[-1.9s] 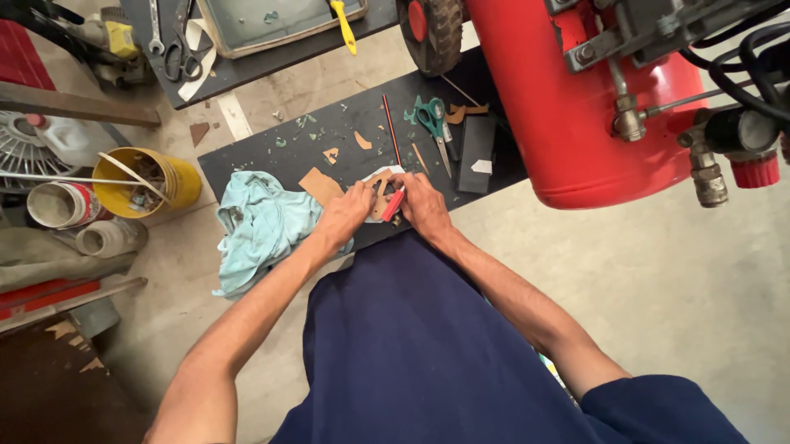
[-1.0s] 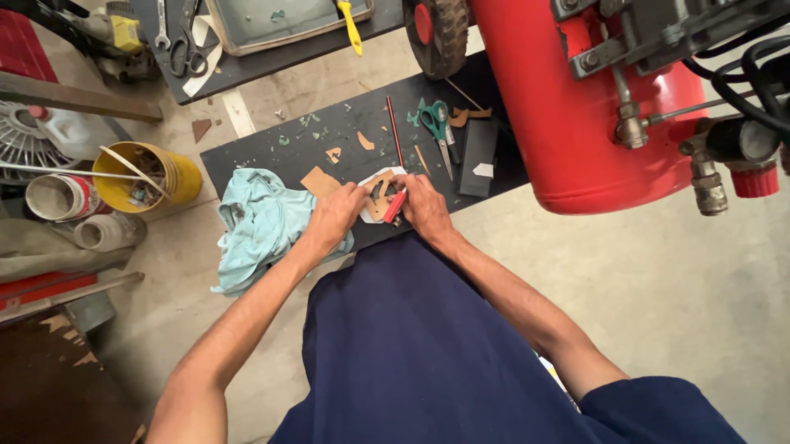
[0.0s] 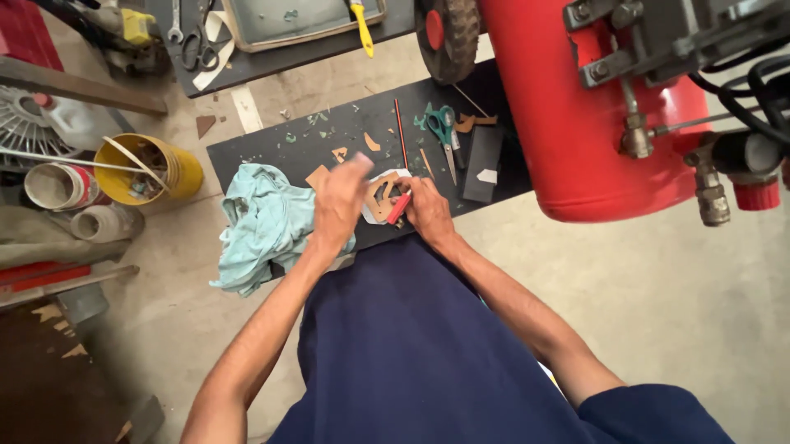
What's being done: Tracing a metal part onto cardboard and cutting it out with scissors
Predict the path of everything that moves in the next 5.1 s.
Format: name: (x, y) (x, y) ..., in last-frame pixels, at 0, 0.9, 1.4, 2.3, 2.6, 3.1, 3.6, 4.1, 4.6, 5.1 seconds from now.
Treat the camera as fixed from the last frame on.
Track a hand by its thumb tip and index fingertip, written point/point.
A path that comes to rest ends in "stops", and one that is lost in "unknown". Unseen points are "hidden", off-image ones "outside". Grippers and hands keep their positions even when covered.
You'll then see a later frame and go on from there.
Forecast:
red utility knife: (399, 208) (433, 207) (409, 196) (391, 189) (390, 189) (388, 192) (397, 192) (398, 203) (404, 200) (397, 202)
left hand: (366, 182)/(370, 161) (380, 220)/(390, 187) (380, 223)/(384, 187) (383, 219)/(384, 189) (381, 217)/(384, 188) (381, 215)/(382, 190) (383, 218)/(387, 184) stops
right hand: (396, 200)/(401, 192) (417, 194)/(417, 181) (387, 205)/(391, 196) (375, 202)/(390, 201) (377, 205)/(389, 203) (377, 208)/(388, 205) (388, 207)/(395, 207) (377, 212)/(394, 214) (388, 211)/(396, 208) (379, 214)/(383, 205)

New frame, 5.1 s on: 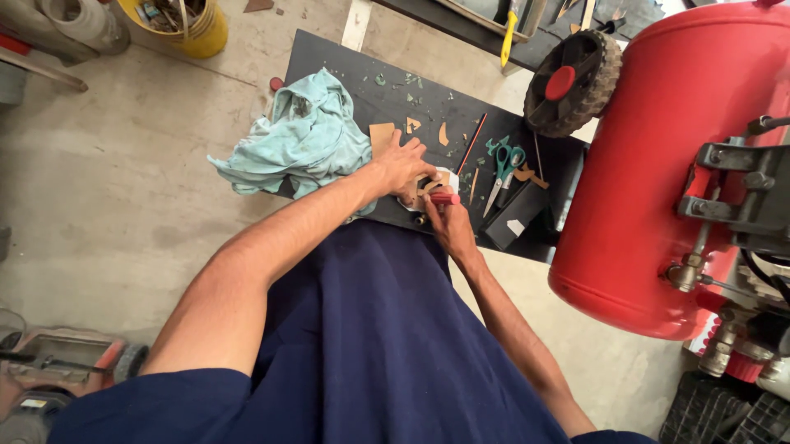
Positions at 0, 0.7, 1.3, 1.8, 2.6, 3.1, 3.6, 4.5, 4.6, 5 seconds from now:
red utility knife: (443, 199) (441, 194) (442, 195) (441, 196) (443, 204) (451, 201) (438, 207) (445, 207) (452, 203) (462, 218)
right hand: (422, 198)/(427, 193) (424, 199)/(432, 206) (426, 201)/(432, 207) (424, 202)/(431, 205) (426, 203)/(432, 199) (432, 200)/(435, 197) (423, 211)/(425, 199) (427, 208)/(429, 200) (433, 203)/(433, 197) (456, 202)/(458, 194)

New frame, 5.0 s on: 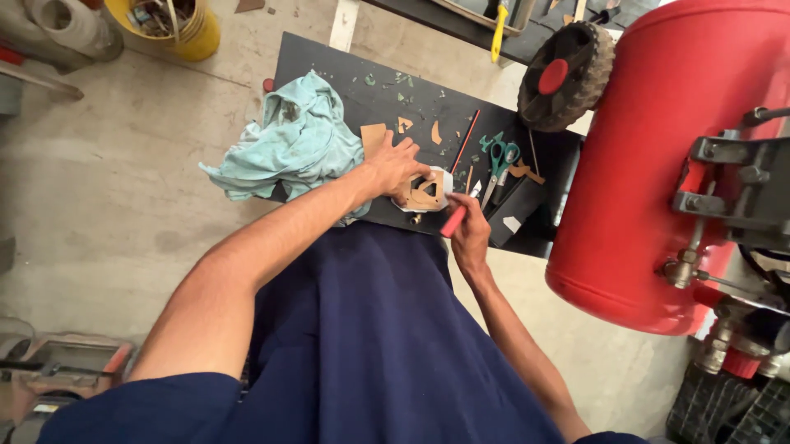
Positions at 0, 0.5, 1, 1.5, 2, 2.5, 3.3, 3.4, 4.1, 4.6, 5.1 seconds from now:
red utility knife: (456, 218) (443, 209) (464, 211) (460, 222) (455, 219) (452, 217) (453, 205) (451, 206) (437, 208) (449, 212) (453, 217)
left hand: (401, 207)/(426, 176) (410, 210)/(427, 177) stops
right hand: (449, 202)/(451, 194) (425, 206)/(442, 193) (455, 198)/(458, 181) (442, 215)/(447, 209) (437, 212)/(438, 204) (437, 213)/(438, 205) (434, 210)/(435, 203) (432, 210)/(434, 201) (422, 208)/(427, 200) (431, 209)/(433, 202) (436, 211)/(436, 205)

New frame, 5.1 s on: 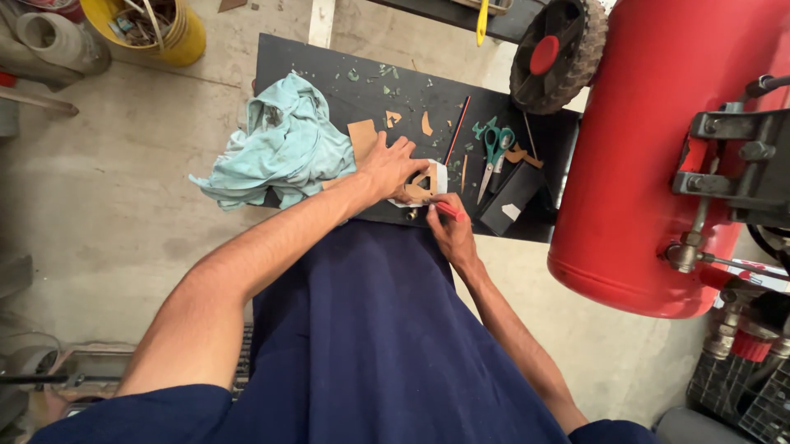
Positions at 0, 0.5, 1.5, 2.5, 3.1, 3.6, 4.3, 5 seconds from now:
red utility knife: (448, 211) (451, 207) (452, 218) (441, 225) (441, 221) (454, 222) (436, 222) (437, 222)

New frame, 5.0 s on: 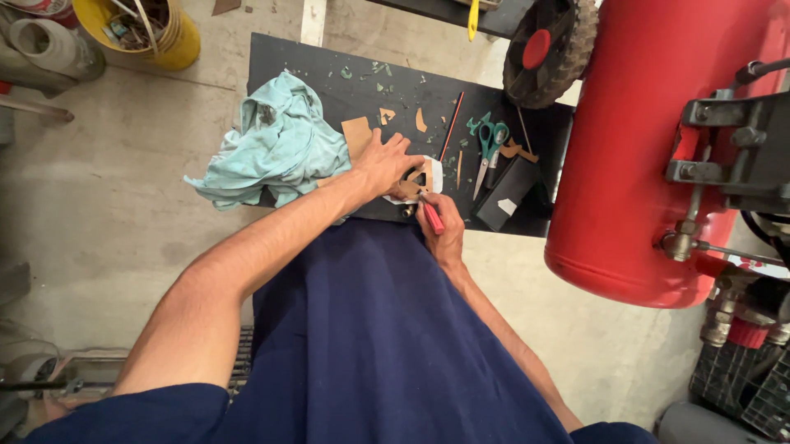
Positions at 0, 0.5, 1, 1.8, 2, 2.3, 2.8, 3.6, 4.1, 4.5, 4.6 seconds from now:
red utility knife: (432, 217) (438, 215) (439, 212) (442, 211) (443, 209) (442, 209) (442, 209) (439, 206) (444, 208) (464, 201) (469, 201)
left hand: (403, 199)/(416, 165) (402, 198)/(415, 166) (403, 198)/(413, 169) (416, 181)/(416, 166) stops
right hand: (420, 203)/(424, 198) (423, 206)/(425, 199) (423, 204)/(424, 196) (425, 205)/(425, 197) (426, 205)/(425, 197) (424, 205)/(423, 196) (423, 207)/(421, 196) (423, 206)/(419, 196) (423, 208)/(420, 199) (439, 196)/(438, 190) (445, 193)/(440, 191)

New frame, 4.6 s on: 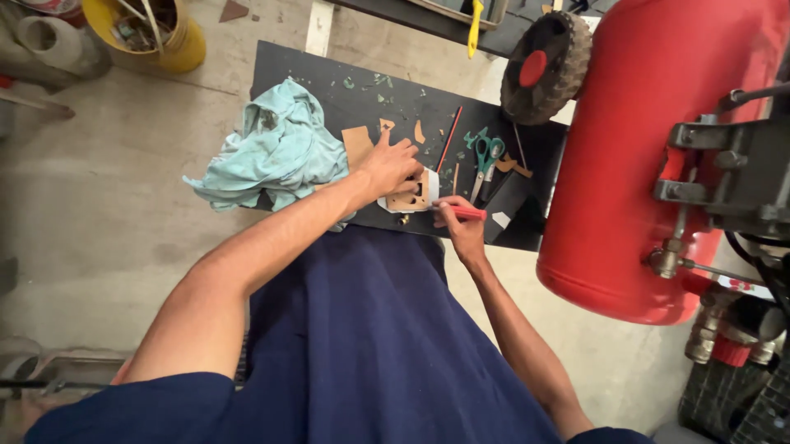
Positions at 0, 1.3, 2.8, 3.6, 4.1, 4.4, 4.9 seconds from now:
red utility knife: (464, 212) (472, 189) (464, 179) stops
cardboard gasket with cutouts: (409, 194) (411, 190) (416, 217) (493, 185) (365, 141) (305, 127) (332, 138)
left hand: (415, 188)/(413, 176) (405, 194)/(399, 191) (436, 200)/(434, 180) (516, 155)/(505, 170) (374, 123)/(362, 127) (306, 104)/(306, 118) (334, 121)/(332, 128)
right hand: (441, 203)/(435, 201) (452, 183)/(449, 183) (429, 212)/(428, 211) (504, 171)/(487, 167) (457, 211)/(463, 205) (449, 184)/(453, 181) (426, 189)/(440, 191)

